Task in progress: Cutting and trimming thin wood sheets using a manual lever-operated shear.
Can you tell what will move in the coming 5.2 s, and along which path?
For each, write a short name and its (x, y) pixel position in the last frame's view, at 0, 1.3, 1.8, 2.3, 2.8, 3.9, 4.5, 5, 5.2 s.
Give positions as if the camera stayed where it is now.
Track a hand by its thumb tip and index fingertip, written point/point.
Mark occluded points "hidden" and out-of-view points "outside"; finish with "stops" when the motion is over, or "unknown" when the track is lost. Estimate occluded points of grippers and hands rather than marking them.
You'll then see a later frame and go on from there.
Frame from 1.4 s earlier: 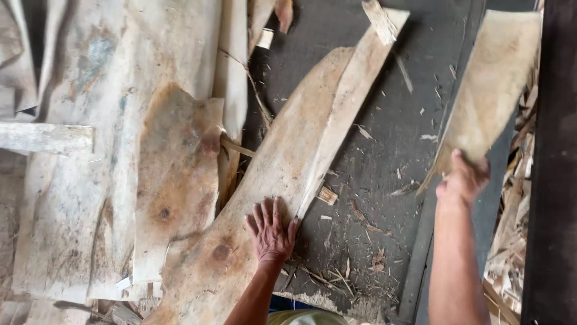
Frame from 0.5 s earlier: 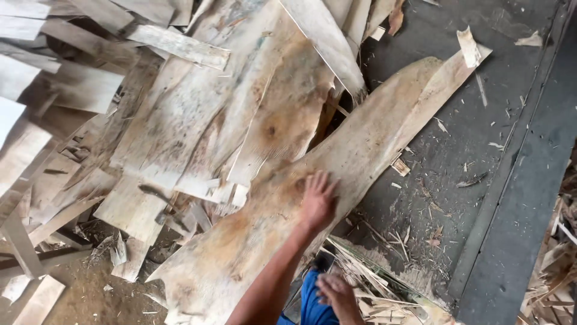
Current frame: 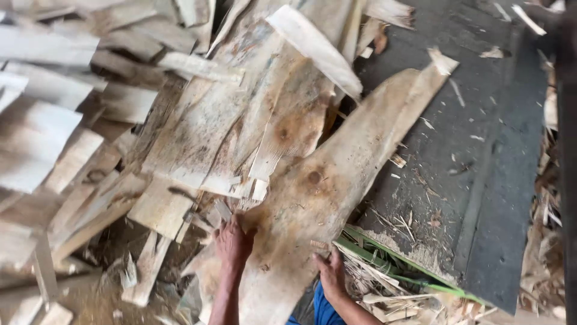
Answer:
long knotted wood veneer sheet: (311, 190) (425, 229) (485, 252) (478, 246) (492, 219) (493, 181) (484, 168) (473, 172) (461, 183)
green shear lever blade with black handle: (568, 135) (568, 135) (568, 135) outside outside outside outside outside outside
left hand: (257, 229)/(240, 215) (354, 284)/(356, 283) (397, 320)/(404, 322) (409, 322)/(408, 299) (433, 281)/(416, 249) (436, 240)/(433, 221) (424, 223)/(422, 210) (414, 231)/(413, 221) (397, 238)/(393, 225)
right hand: (314, 254)/(325, 240) (432, 286)/(449, 280) outside outside outside outside outside outside outside

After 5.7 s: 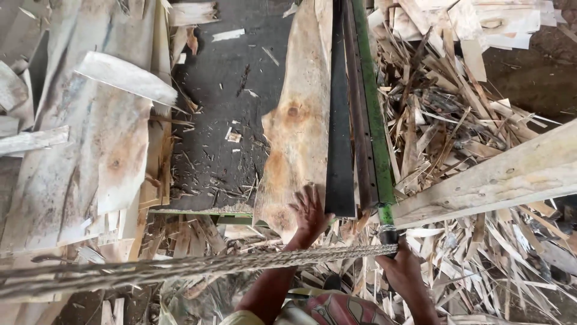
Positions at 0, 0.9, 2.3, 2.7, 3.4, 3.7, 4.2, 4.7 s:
long knotted wood veneer sheet: (299, 122) (319, 109) (320, 110) (320, 113) (321, 108) (321, 111) (319, 109) (314, 109)
green shear lever blade with black handle: (368, 117) (372, 118) (355, 120) (358, 120) (357, 120) (355, 125) (350, 128) (364, 117)
left hand: (334, 216)/(313, 185) (286, 194)/(285, 172) (312, 189)/(302, 169) (310, 189)/(299, 170) (312, 181)/(301, 163) (312, 179)/(301, 160) (309, 180)/(299, 160) (297, 190)/(287, 171)
right hand: (378, 255)/(390, 245) (385, 257)/(380, 252) (370, 249)/(376, 235) (375, 241)/(384, 230) (372, 246)/(377, 237) (369, 247)/(374, 239) (362, 253)/(365, 240) (378, 251)/(380, 244)

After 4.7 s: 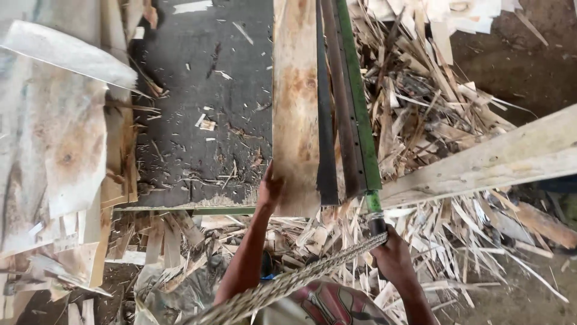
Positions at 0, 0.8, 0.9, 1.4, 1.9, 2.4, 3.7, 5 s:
long knotted wood veneer sheet: (296, 95) (247, 140) (244, 138) (175, 165) (167, 175) (165, 160) (180, 157) (286, 114)
green shear lever blade with black handle: (353, 104) (342, 100) (342, 98) (349, 98) (352, 105) (346, 113) (352, 104) (353, 108)
left hand: (281, 181)/(269, 162) (250, 214)/(262, 219) (239, 211)/(256, 215) (112, 259)/(151, 252) (131, 209)/(122, 205) (169, 170)/(168, 177) (171, 162)/(163, 151) (284, 225)/(283, 216)
right hand: (370, 240)/(371, 233) (367, 241)/(373, 232) (367, 243)/(372, 233) (366, 239)/(372, 233) (369, 245)/(379, 237) (362, 241)/(371, 231) (408, 232)/(376, 214) (319, 234)/(338, 224)

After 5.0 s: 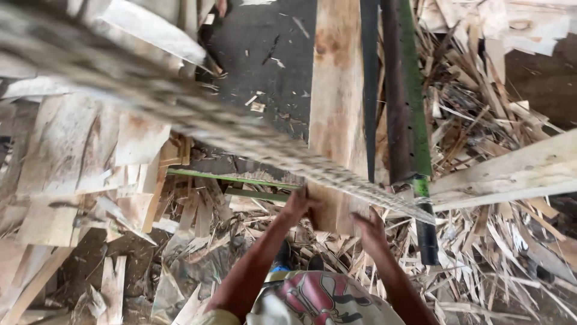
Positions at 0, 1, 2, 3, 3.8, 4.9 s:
long knotted wood veneer sheet: (338, 95) (359, 85) (356, 77) (350, 98) (318, 121) outside
green shear lever blade with black handle: (406, 95) (399, 97) (408, 92) (415, 105) (412, 95) (412, 95)
left hand: (321, 198)/(320, 190) (347, 173)/(337, 165) (345, 155)/(339, 151) (337, 192)/(329, 188) (303, 210)/(298, 214) outside
right hand: (352, 213)/(370, 209) (394, 235)/(409, 218) (416, 210)/(425, 201) (416, 229)/(420, 217) (329, 235)/(331, 225) outside

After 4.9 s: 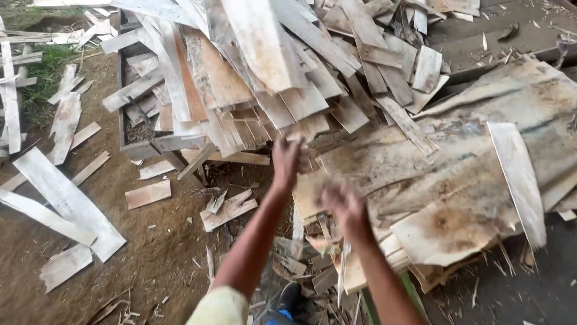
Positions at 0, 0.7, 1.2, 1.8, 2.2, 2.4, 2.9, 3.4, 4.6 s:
short pale veneer strip: (518, 181) (518, 181) (518, 181) (535, 203) (516, 193) (514, 236) outside outside outside
short wide veneer piece with brown knot: (455, 221) (455, 221) (455, 221) (455, 221) (445, 227) (433, 225) (454, 256) outside outside
left hand: (302, 135)/(292, 127) (376, 273)/(378, 264) outside outside (418, 244)/(404, 214) (405, 244)/(392, 216) (421, 275)/(419, 265) outside outside
right hand: (329, 189)/(319, 185) (348, 320)/(349, 313) (412, 308)/(409, 300) (529, 254)/(535, 259) (505, 258)/(512, 260) (477, 298)/(478, 300) outside outside outside

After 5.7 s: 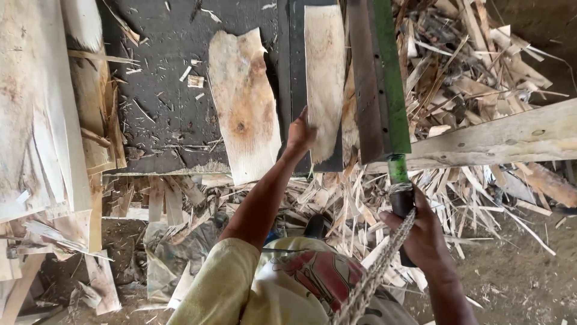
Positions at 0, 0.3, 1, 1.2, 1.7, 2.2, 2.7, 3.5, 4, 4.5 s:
short pale veneer strip: (325, 81) (323, 82) (309, 87) (312, 86) (320, 100) (326, 89) (327, 90) (312, 89) (263, 103) (286, 114)
green shear lever blade with black handle: (379, 81) (354, 84) (363, 78) (365, 76) (365, 78) (361, 79) (366, 85) (362, 87) (371, 92) (372, 88)
left hand: (312, 131)/(303, 105) (314, 127)/(303, 104) (331, 139)/(307, 116) (321, 132)/(307, 115) (313, 129)/(309, 120) (313, 118)/(308, 89) (310, 117)/(307, 87) (311, 115)/(303, 103) (272, 112)/(275, 119) (264, 130)/(246, 123)
right hand: (382, 215)/(392, 194) (346, 210)/(356, 197) (360, 214)/(370, 203) (364, 215)/(375, 205) (376, 217)/(382, 204) (367, 211)/(376, 198) (371, 213)/(382, 198) (361, 212)/(373, 199) (370, 219)/(384, 206) (371, 218)/(388, 202)

